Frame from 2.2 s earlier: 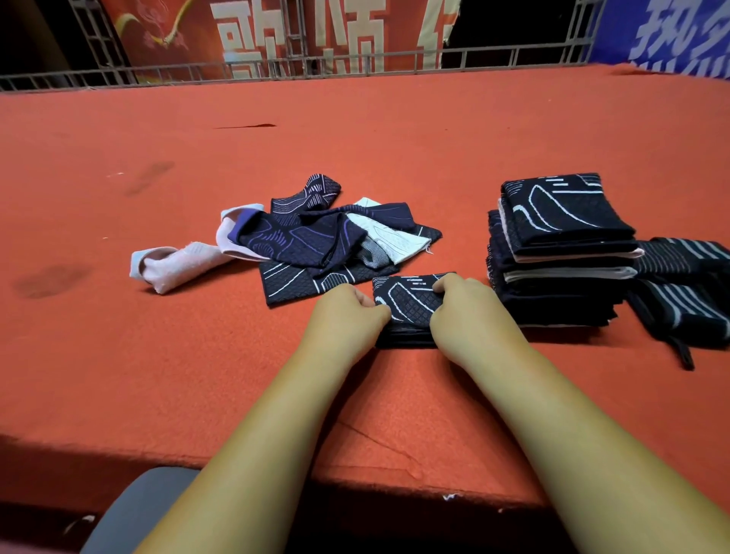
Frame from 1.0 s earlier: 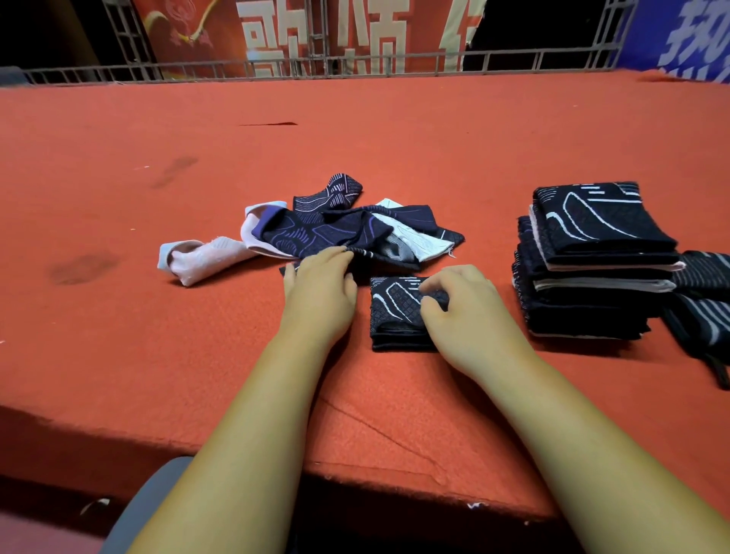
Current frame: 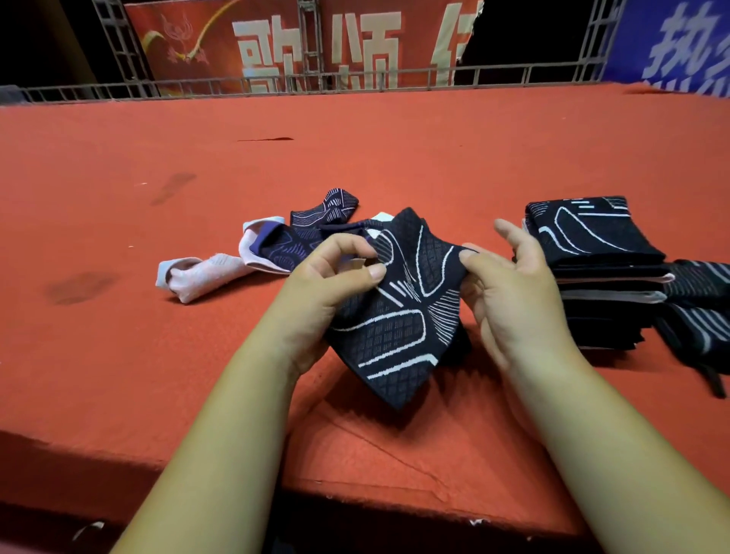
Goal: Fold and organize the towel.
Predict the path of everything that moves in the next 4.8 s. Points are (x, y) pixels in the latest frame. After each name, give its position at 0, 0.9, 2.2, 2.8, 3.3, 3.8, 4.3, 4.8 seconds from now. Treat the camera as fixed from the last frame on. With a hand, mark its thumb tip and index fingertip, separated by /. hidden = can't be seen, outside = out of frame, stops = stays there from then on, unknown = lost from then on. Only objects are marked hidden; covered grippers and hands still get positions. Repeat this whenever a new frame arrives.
black ankle sleeve with white lines: (405, 303) (408, 300) (410, 296) (410, 295) (411, 302) (421, 284) (416, 313) (403, 315)
left hand: (381, 277)/(377, 254) (376, 272)/(385, 225) (385, 263)/(388, 237) (383, 253)/(373, 254) (387, 261)/(389, 277) (405, 284)/(380, 274) (407, 317)/(389, 290) (361, 277)/(350, 276)
right hand: (461, 257)/(492, 223) (438, 264)/(432, 243) (425, 268)/(420, 240) (431, 258)/(437, 258) (423, 281)/(436, 266) (434, 288)/(463, 239) (437, 322)/(433, 289) (426, 312)/(430, 286)

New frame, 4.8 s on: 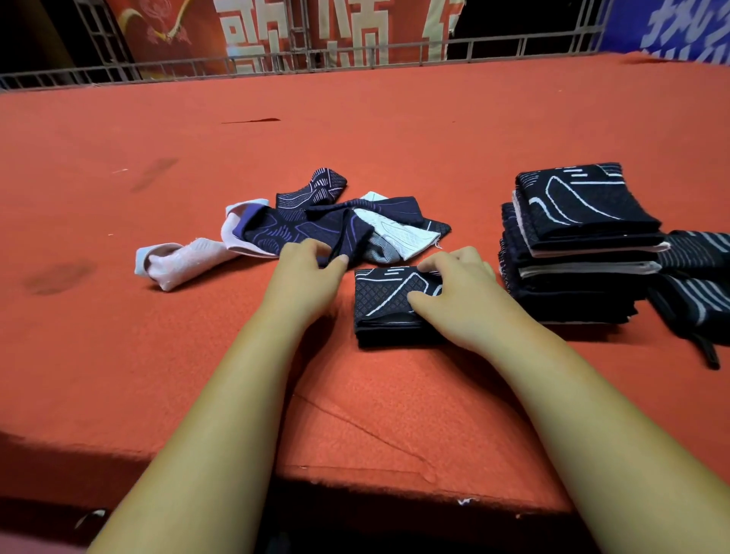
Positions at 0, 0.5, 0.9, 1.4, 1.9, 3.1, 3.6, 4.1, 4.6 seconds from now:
navy ankle sleeve with purple cuff: (297, 231) (293, 230) (370, 231) (354, 257) (422, 264) (399, 228) (400, 229) (393, 233) (384, 226)
left hand: (346, 257)/(336, 257) (322, 266)/(324, 249) (348, 230)/(357, 214) (324, 177)/(320, 170) (368, 266)/(380, 242) (326, 238)/(331, 260) (344, 281)/(320, 243) (363, 275)/(353, 240) (375, 264)/(381, 250)
right hand: (414, 292)/(418, 265) (414, 280)/(409, 272) (395, 277)/(425, 217) (381, 257)/(377, 241) (451, 235)/(456, 233) (422, 248)/(414, 228) (423, 245)/(409, 230) (424, 252)/(413, 236) (423, 246)/(408, 222)

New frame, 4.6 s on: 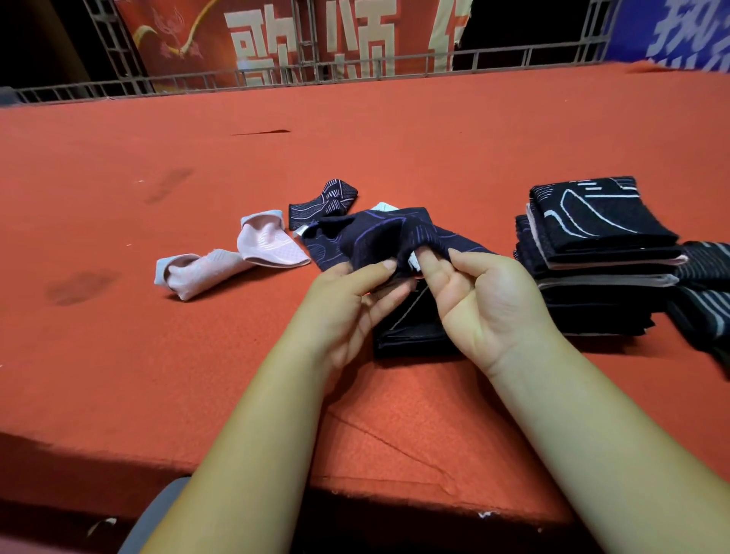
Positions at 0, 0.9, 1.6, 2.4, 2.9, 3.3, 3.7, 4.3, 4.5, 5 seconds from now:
navy ankle sleeve with purple cuff: (405, 240) (386, 251) (415, 213) (426, 266) (418, 273) (435, 288) (445, 288) (437, 269) (433, 294) (430, 308)
left hand: (392, 275)/(397, 261) (355, 242)/(343, 220) (380, 231)/(342, 189) (390, 237)/(385, 202) (385, 234)/(386, 217) (392, 230)/(385, 244) (415, 261)/(414, 273) (409, 272)/(396, 249) (414, 298)/(404, 271) (406, 322)/(401, 298)
right hand: (440, 258)/(424, 234) (441, 268)/(427, 263) (437, 231)/(427, 244) (428, 242)/(425, 208) (432, 240)/(429, 222) (452, 219)/(447, 239) (471, 228)/(466, 256) (441, 264)/(455, 242) (444, 289)/(443, 257) (443, 299)/(430, 285)

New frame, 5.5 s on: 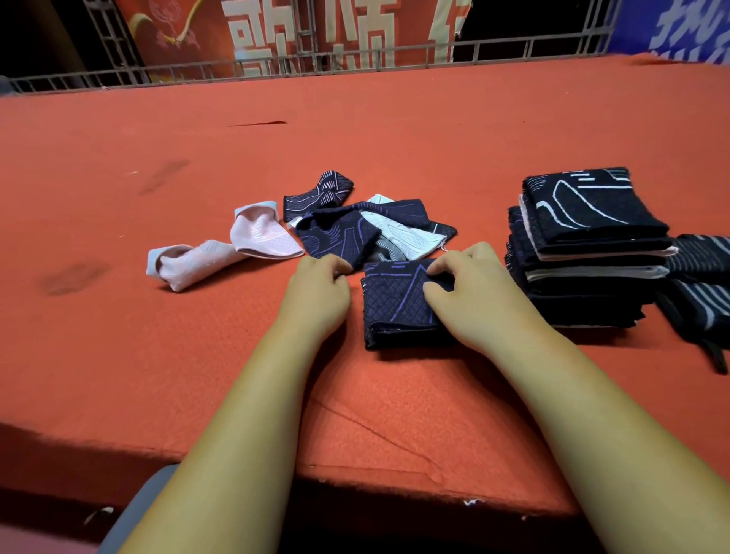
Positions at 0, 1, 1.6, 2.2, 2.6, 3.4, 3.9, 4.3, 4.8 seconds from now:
navy ankle sleeve with purple cuff and tag: (338, 238) (341, 240) (341, 248) (411, 242) (391, 240) (411, 243) (403, 224) (404, 258) (430, 291)
left hand: (343, 275)/(354, 273) (323, 173)/(314, 126) (307, 195)/(316, 190) (359, 246)/(383, 242) (369, 257)/(356, 243) (358, 225)/(390, 203) (343, 190)/(361, 190) (354, 151)/(371, 173) (368, 224)/(346, 174)
right hand: (430, 283)/(426, 273) (372, 277)/(399, 221) (389, 268)/(378, 226) (457, 221)/(472, 198) (438, 243)/(418, 229) (463, 240)/(473, 234) (442, 224)/(433, 206) (469, 177)/(445, 190) (450, 197)/(438, 213)

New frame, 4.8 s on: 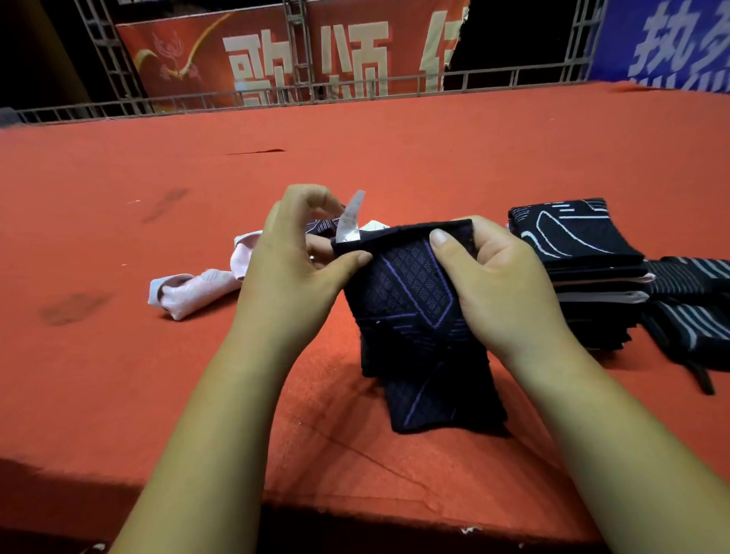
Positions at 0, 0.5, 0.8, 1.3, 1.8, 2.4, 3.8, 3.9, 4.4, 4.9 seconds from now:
navy ankle sleeve with purple cuff and tag: (422, 323) (410, 319) (411, 325) (413, 337) (411, 331) (396, 305) (402, 295) (405, 296) (398, 302) (413, 291)
left hand: (364, 258)/(343, 215) (353, 247)/(358, 240) (355, 254)/(358, 248) (376, 300)/(367, 280) (366, 253)/(354, 234) (347, 238)/(362, 241) (374, 264)/(380, 247) (376, 260)/(373, 251) (367, 258)/(371, 271) (385, 302)/(369, 262)
right hand: (439, 233)/(429, 247) (424, 251)/(436, 190) (426, 249)/(435, 243) (421, 254)/(424, 245) (437, 244)/(442, 234) (423, 265)/(435, 213) (429, 264)/(431, 254) (432, 260)/(438, 251) (416, 283)/(433, 269) (444, 286)/(444, 248)

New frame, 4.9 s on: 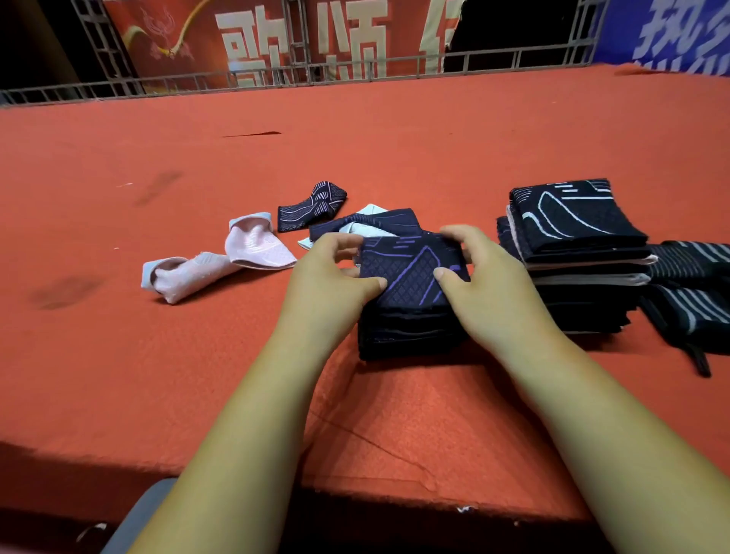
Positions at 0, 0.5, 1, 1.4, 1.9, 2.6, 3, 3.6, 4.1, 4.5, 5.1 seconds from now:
navy ankle sleeve with purple cuff and tag: (411, 272) (403, 301) (393, 303) (368, 304) (368, 304) (368, 304) (368, 304) (368, 304) hidden hidden hidden
pink ankle sleeve with gray cuff: (189, 275) (189, 275) (189, 275) (189, 275) (186, 272) (241, 231) (347, 221) (446, 287) (450, 331) (437, 332) (445, 332)
left hand: (382, 284)/(366, 244) (382, 303)/(377, 279) (378, 302)/(373, 283) (276, 280)/(282, 272) (212, 317)/(213, 304) (201, 252)/(207, 228) (307, 248)/(310, 205) (384, 298)/(380, 272) (385, 299)/(375, 285) (383, 264)/(373, 259) (419, 277)/(420, 225)
right hand: (442, 269)/(443, 230) (431, 299)/(425, 278) (425, 298)/(423, 277) (373, 295)/(384, 265) (243, 329)/(244, 325) (232, 317)/(256, 244) (388, 231)/(379, 247) (504, 268)/(502, 266) (461, 292)/(430, 287) (454, 287)/(443, 297) (452, 256)/(429, 268)

